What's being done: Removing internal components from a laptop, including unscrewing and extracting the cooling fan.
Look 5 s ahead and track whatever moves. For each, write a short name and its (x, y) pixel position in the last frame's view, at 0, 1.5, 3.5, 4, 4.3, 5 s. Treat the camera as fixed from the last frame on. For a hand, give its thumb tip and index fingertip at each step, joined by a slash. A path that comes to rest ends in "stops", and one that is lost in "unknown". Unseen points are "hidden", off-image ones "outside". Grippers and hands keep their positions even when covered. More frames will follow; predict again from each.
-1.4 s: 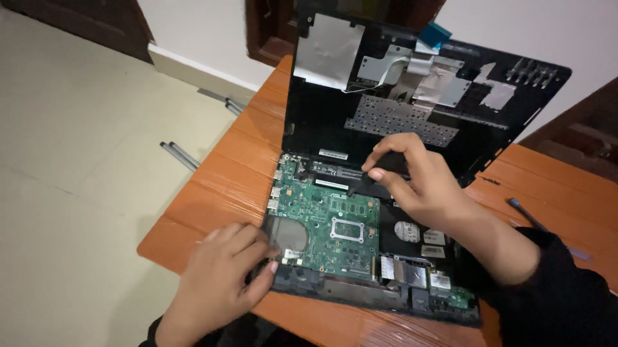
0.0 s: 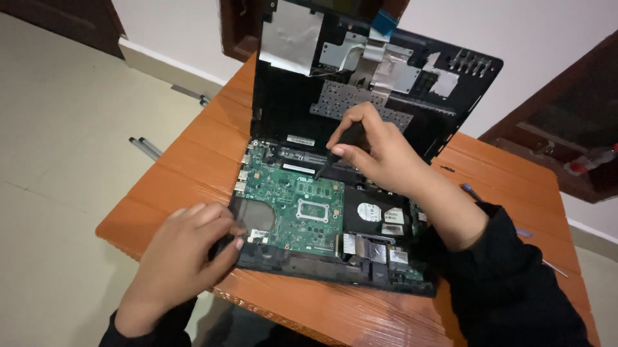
black screwdriver: (338, 153) (340, 153) (379, 194) (373, 202) (369, 217) (369, 225)
right hand: (336, 147)/(345, 130) (334, 154)/(342, 137) (364, 198)/(370, 197) (365, 206)/(368, 209) (351, 219)/(355, 215) (353, 227)/(360, 230)

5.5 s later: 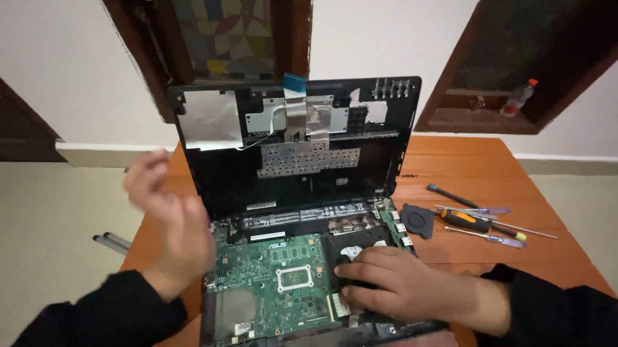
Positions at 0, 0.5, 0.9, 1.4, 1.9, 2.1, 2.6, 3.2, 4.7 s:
black screwdriver: (355, 284) (392, 231) (419, 190) (401, 166) stops
left hand: (199, 204)/(189, 179) (334, 220)/(338, 220) (338, 225)/(339, 219) (334, 228)/(334, 223) (335, 227)/(336, 223) (335, 227)/(334, 223) (335, 228)/(335, 223) (334, 229)/(335, 223) (349, 278)/(366, 261)
right hand: (349, 297)/(345, 288) (354, 307)/(349, 301) (398, 195)/(417, 170) (391, 163)/(396, 143) (394, 161)/(399, 144) (391, 164)/(396, 146) (389, 168)/(394, 150) (388, 171)/(393, 152) (397, 161)/(390, 149)

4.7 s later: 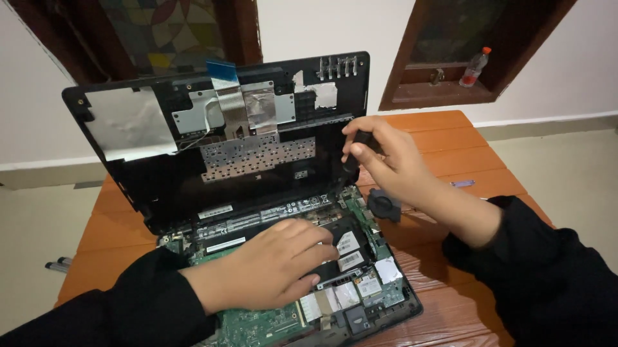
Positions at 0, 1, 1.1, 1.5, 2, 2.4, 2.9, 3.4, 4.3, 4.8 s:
black screwdriver: (357, 151) (308, 273) (307, 276) (302, 273) (299, 278) (297, 282) (296, 267) (298, 275) (297, 281) (315, 278)
left hand: (317, 279)/(334, 258) (254, 259)/(276, 258) (250, 256)/(274, 249) (275, 278)/(284, 254) (276, 280)/(277, 260) (277, 317)/(279, 294) (278, 313)/(272, 302) (273, 299)/(286, 244) (270, 298)/(274, 266) (267, 302)/(263, 289)
right hand: (354, 147)/(346, 135) (316, 261)/(298, 267) (309, 267)/(296, 272) (316, 266)/(291, 265) (312, 272)/(300, 267) (310, 275)/(295, 273) (314, 275)/(287, 244) (313, 303)/(283, 252) (320, 287)/(292, 265) (330, 270)/(320, 260)

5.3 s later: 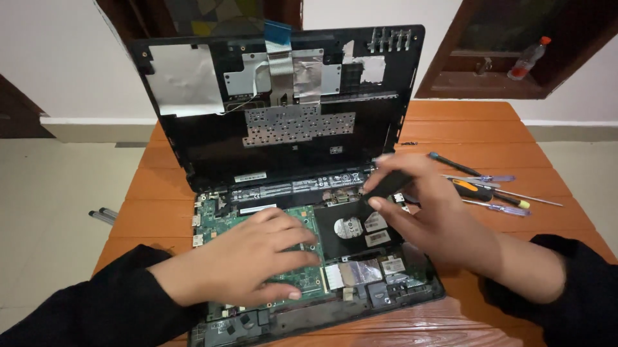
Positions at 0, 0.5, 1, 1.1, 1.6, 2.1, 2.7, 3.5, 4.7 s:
black screwdriver: (382, 190) (372, 203) (377, 202) (378, 199) (375, 208) (383, 211) (400, 180) (390, 178) (395, 176)
left hand: (303, 295)/(317, 266) (306, 308)/(337, 261) (306, 303)/(332, 262) (307, 303)/(332, 263) (305, 306)/(331, 257) (305, 305)/(330, 257) (305, 303)/(331, 259) stops
right hand: (376, 204)/(387, 164) (366, 215)/(372, 184) (369, 212)/(376, 184) (368, 211)/(379, 181) (366, 217)/(377, 192) (371, 221)/(371, 201) (387, 189)/(399, 166) (380, 187)/(380, 177) (385, 189)/(386, 172)

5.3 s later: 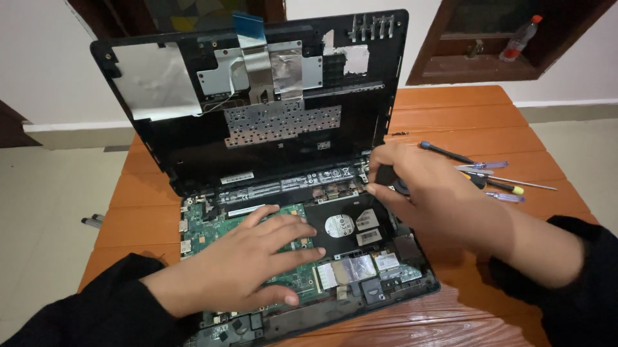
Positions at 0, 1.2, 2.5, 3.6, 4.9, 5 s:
black screwdriver: (383, 177) (415, 175) (403, 189) (409, 174) (369, 212) (363, 222)
black hard drive cover sheet with labels: (343, 226) (343, 226) (343, 226) (335, 222) (317, 223) (318, 224)
left hand: (299, 297)/(322, 255) (301, 295)/(320, 252) (300, 293)/(321, 252) (309, 292)/(329, 247) (307, 264)/(311, 250) (308, 266)/(312, 250)
right hand: (375, 188)/(376, 179) (397, 180)/(421, 160) (385, 198)/(391, 175) (391, 190)/(409, 156) (373, 218)/(355, 208) (379, 219)/(345, 217)

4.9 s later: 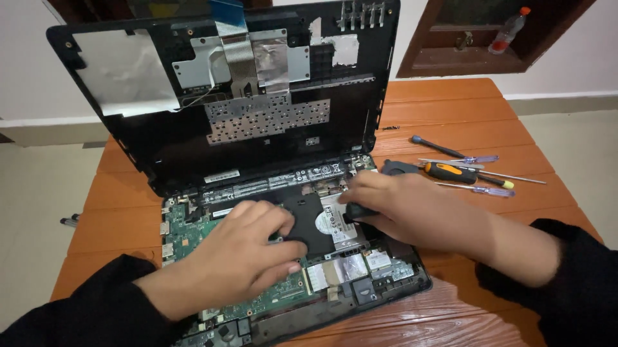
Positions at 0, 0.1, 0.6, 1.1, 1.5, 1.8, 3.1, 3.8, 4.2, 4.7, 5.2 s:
black screwdriver: (359, 210) (354, 221) (360, 230) (368, 229) (366, 224) (369, 211) (372, 221) (415, 176) (429, 236) (395, 207) (389, 182)
black hard drive cover sheet with labels: (307, 222) (308, 223) (308, 224) (309, 224) (310, 225) (310, 224) (307, 227) (311, 221) (329, 224) stops
left hand: (296, 266)/(300, 252) (297, 268)/(301, 251) (296, 271)/(302, 253) (294, 270)/(302, 252) (294, 270)/(302, 252) (294, 270)/(302, 254) (292, 272)/(301, 254) (290, 261)/(307, 249) (293, 277)/(313, 246) stops
right hand: (364, 217)/(345, 206) (370, 217)/(335, 216) (380, 214)/(342, 221) (386, 223)/(356, 224) (387, 223)/(362, 218) (388, 208)/(363, 209) (389, 205)/(363, 215) (382, 182)/(385, 163) (398, 245)/(384, 221) (363, 223)/(370, 223) (375, 204)/(369, 162)

